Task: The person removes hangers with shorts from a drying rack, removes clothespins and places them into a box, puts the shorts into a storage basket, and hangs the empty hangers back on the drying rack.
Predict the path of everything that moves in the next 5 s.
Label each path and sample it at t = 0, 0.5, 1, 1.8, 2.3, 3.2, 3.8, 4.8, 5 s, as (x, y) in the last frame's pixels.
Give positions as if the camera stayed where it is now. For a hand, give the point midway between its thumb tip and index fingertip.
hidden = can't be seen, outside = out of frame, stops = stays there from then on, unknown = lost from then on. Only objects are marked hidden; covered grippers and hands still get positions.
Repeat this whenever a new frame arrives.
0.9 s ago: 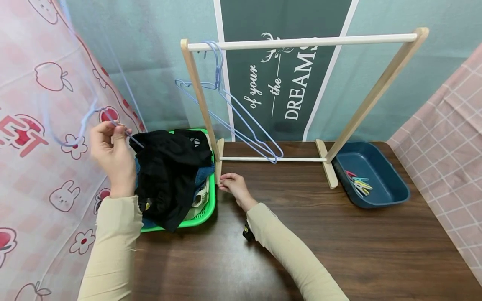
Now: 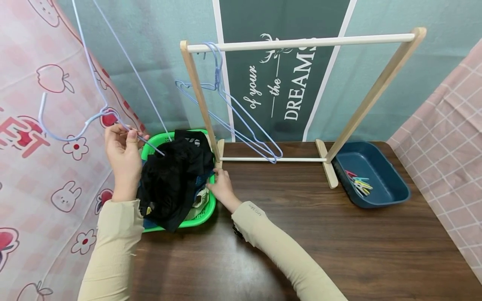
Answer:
light blue wire hanger: (123, 90) (98, 97) (135, 105) (74, 109) (100, 104) (124, 109) (93, 115) (151, 102) (175, 111)
left hand: (132, 127) (115, 128) (119, 134) (84, 143) (109, 137) (133, 139) (107, 139) (150, 146) (169, 156)
right hand: (213, 176) (215, 181) (214, 182) (215, 182) (215, 175) (202, 157) (212, 164) (249, 163) (282, 153)

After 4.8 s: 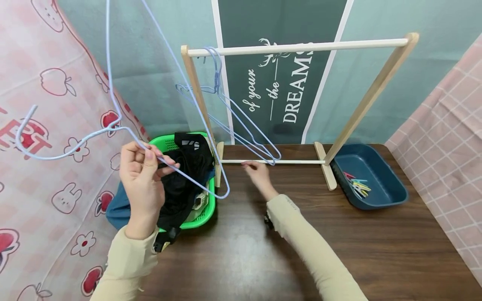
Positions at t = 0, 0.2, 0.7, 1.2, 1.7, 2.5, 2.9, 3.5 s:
light blue wire hanger: (152, 105) (176, 113) (234, 149) (259, 169) (259, 153) (259, 123) stops
left hand: (151, 147) (170, 157) (217, 178) (255, 181) (262, 150) (266, 106) (262, 111) (260, 117)
right hand: (248, 165) (280, 155) (362, 127) (365, 112) stops

